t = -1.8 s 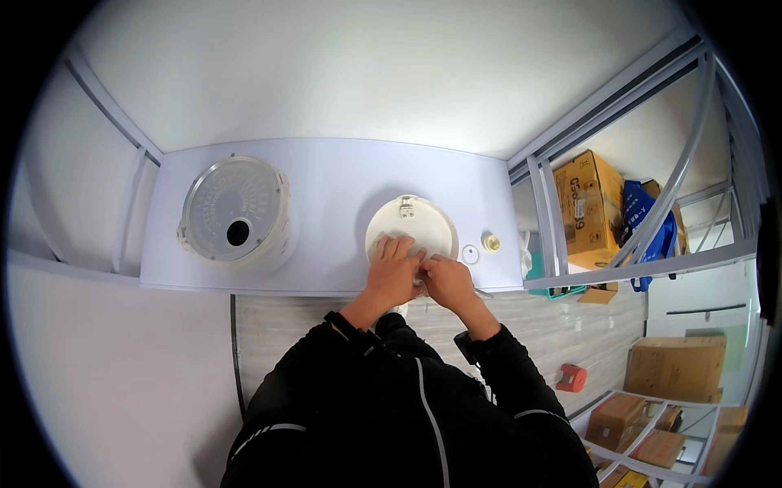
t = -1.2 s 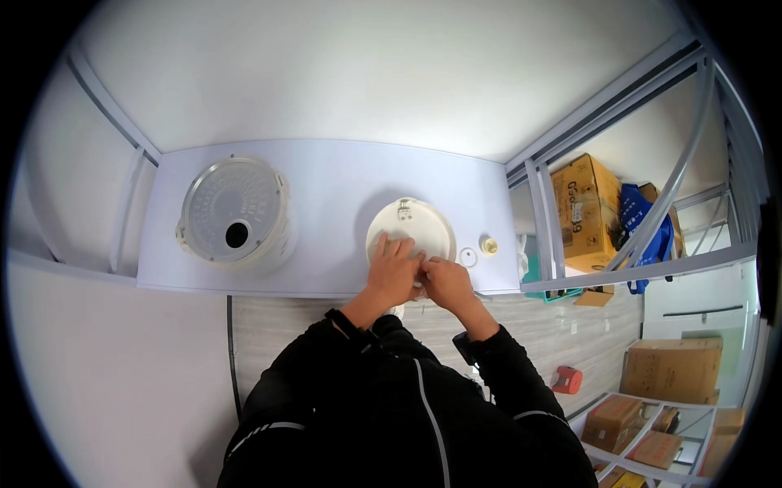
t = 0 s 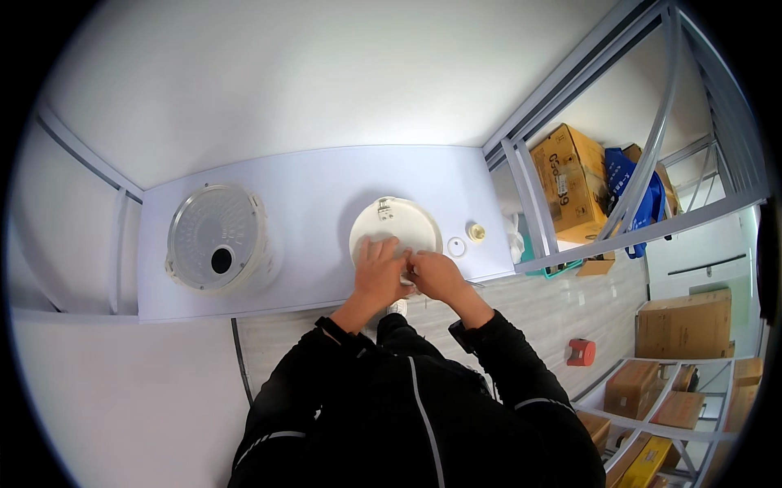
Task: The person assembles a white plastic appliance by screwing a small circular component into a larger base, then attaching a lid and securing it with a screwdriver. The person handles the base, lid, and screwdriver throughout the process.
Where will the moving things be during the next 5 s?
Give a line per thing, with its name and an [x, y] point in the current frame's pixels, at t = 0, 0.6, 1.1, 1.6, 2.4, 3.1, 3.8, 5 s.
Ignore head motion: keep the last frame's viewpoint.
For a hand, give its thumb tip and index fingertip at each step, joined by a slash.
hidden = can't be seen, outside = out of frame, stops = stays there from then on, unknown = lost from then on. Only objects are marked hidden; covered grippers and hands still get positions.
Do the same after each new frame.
red and black screwdriver: hidden [445, 257] [453, 259] [436, 264] [430, 266] [444, 269] [442, 265] [448, 264]
right hand: [410, 276]/[413, 271] [446, 274]/[433, 235] [446, 265]/[457, 230] [429, 269]/[437, 242] [426, 277]/[426, 245] [440, 269]/[460, 238] [444, 266]/[462, 246] [448, 260]/[466, 239]

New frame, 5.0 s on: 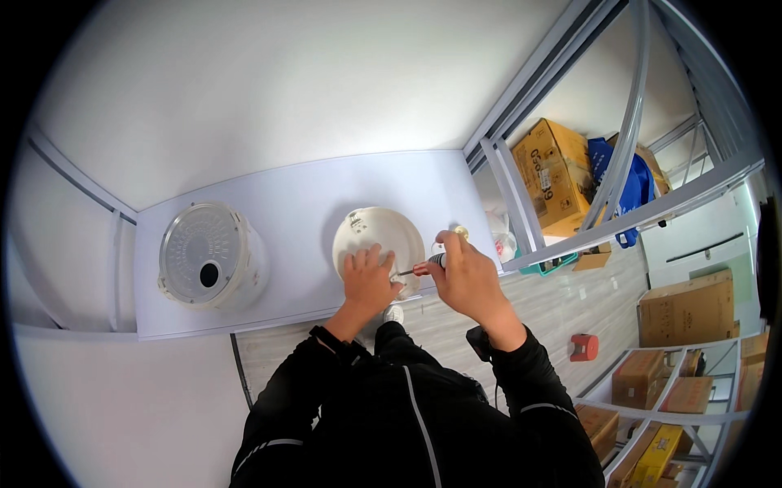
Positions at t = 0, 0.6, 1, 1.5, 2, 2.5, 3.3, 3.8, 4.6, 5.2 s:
red and black screwdriver: [428, 266] [424, 270] [425, 267] [423, 265] [420, 262] [452, 251] [437, 244] [432, 245] [418, 261] [410, 267]
right hand: [427, 262]/[444, 240] [430, 269]/[442, 244] [431, 267]/[443, 240] [425, 264]/[442, 241] [410, 269]/[427, 243] [441, 251]/[453, 236] [434, 247]/[440, 239] [432, 247]/[437, 240] [415, 266]/[419, 252] [407, 277]/[407, 260]

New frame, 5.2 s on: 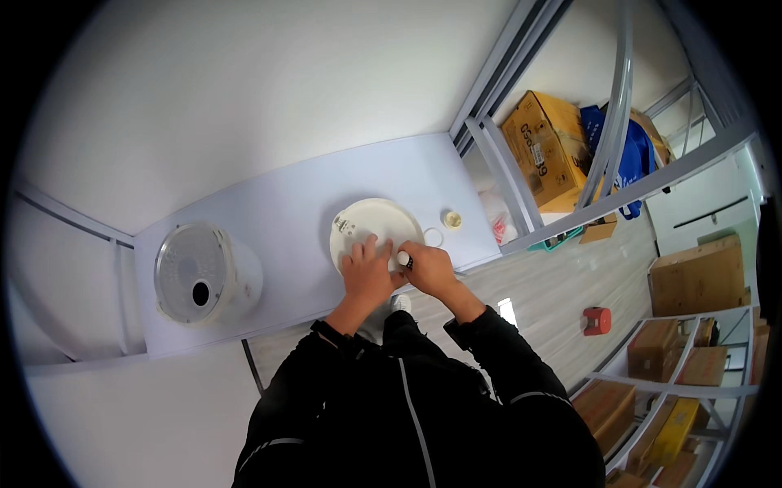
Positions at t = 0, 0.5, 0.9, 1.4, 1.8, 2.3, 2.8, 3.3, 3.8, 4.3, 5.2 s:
red and black screwdriver: [404, 260] [405, 260] [404, 261] [410, 259] [409, 259] [409, 263] [410, 264] [430, 252] [434, 255] [430, 257] [421, 250]
right hand: [402, 270]/[400, 253] [403, 268]/[401, 252] [404, 268]/[401, 254] [406, 263]/[405, 252] [407, 265]/[405, 253] [407, 270]/[405, 257] [408, 269]/[405, 257] [420, 254]/[425, 240] [422, 252]/[438, 242] [417, 256]/[432, 245] [408, 256]/[426, 218]

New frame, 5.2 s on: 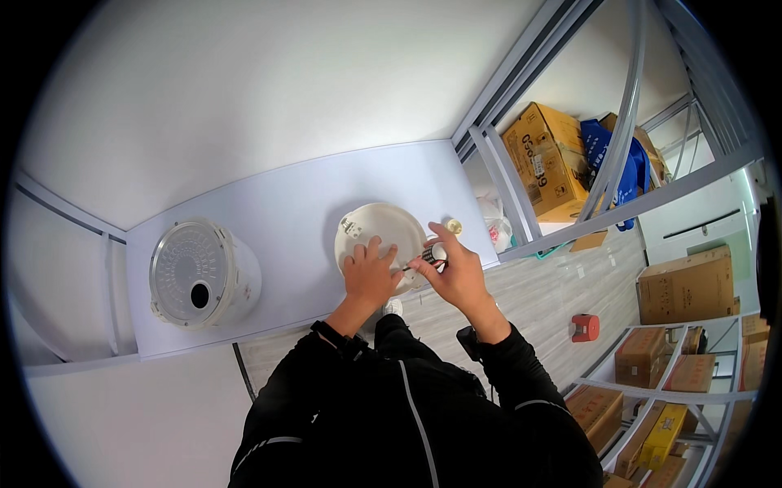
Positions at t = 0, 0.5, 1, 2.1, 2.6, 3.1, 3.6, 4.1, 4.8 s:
round white plastic lid: [381, 248] [382, 247] [382, 248] [383, 246] [383, 246] [383, 247] [378, 250] [367, 253] [351, 253]
red and black screwdriver: [426, 257] [428, 261] [429, 264] [433, 265] [432, 265] [432, 264] [457, 233] [440, 244] [390, 240]
left hand: [399, 276]/[394, 248] [399, 275]/[395, 248] [399, 276]/[394, 249] [400, 276]/[395, 247] [400, 276]/[395, 248] [400, 277]/[394, 248] [398, 282]/[390, 250] [373, 307]/[379, 261] [338, 292]/[338, 274]
right hand: [413, 263]/[432, 226] [421, 260]/[438, 230] [433, 256]/[448, 236] [427, 263]/[447, 241] [437, 264]/[448, 244] [427, 263]/[443, 243] [455, 245]/[473, 236] [439, 256]/[452, 242] [387, 260]/[399, 245]

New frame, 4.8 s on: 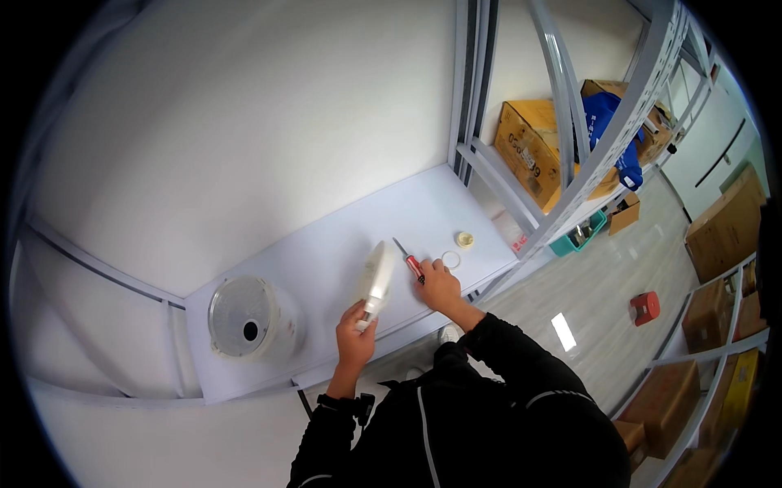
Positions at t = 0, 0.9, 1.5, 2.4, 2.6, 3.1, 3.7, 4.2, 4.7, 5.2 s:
round white plastic lid: [378, 282] [389, 304] [424, 304] [428, 308] [415, 318] [408, 304] [407, 291] [384, 310] [399, 304] [411, 273]
red and black screwdriver: [414, 266] hidden hidden hidden hidden [479, 251] stops
thin white sealing ring: [451, 260] [451, 260] hidden hidden hidden hidden hidden hidden [447, 256] [435, 275]
left hand: [373, 318]/[370, 303] [351, 320]/[352, 307] [370, 336]/[347, 307] [450, 360]/[363, 339] [418, 364]/[345, 342] [404, 356]/[395, 338] [405, 335]/[371, 314] [379, 341]/[359, 328] [394, 335]/[374, 320] [416, 315]/[386, 293]
right hand: [416, 285]/[424, 269] [422, 304]/[415, 252] [456, 295]/[453, 239] [455, 290]/[452, 246] [447, 299]/[440, 257] [452, 311]/[431, 268] [448, 286]/[427, 266] [444, 277]/[438, 259] [447, 265]/[448, 263] [443, 287]/[442, 281]

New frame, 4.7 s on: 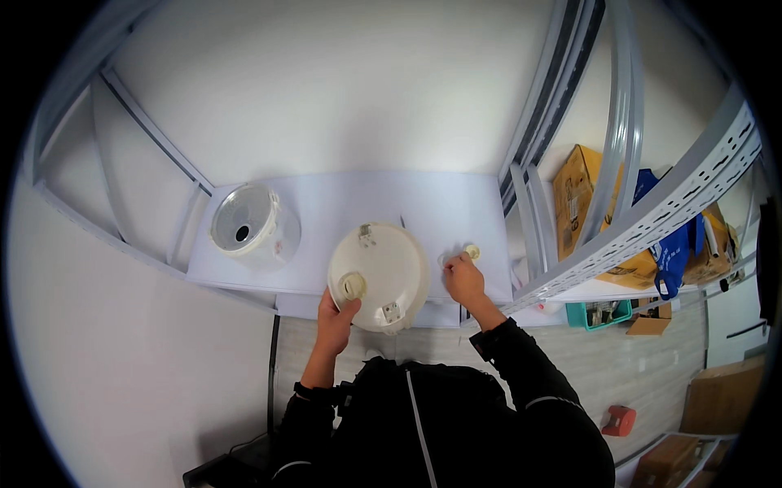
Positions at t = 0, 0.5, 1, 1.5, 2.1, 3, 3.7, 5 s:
round white plastic lid: [378, 277] [392, 252] [404, 253] [402, 263] [416, 278] [424, 291] [401, 281] [421, 269]
thin white sealing ring: [448, 260] [399, 259] [379, 271] [374, 276] [386, 286] [392, 290] [375, 282] [392, 276]
small yellowish round cap: [470, 251] [470, 251] [470, 251] [470, 251] [470, 251] [470, 251] [470, 251] [451, 270]
left hand: [357, 301]/[348, 279] [376, 291]/[362, 258] [383, 291]/[371, 258] [378, 293]/[370, 263] [388, 299]/[384, 275] [386, 296]/[374, 266] [370, 289]/[360, 269] [399, 294]/[385, 264]
right hand: [446, 269]/[449, 268] [408, 278]/[408, 271] [396, 293]/[390, 285] [390, 280]/[384, 267] [398, 280]/[395, 274] [401, 298]/[397, 281] [407, 284]/[406, 264] [444, 287]/[453, 247]

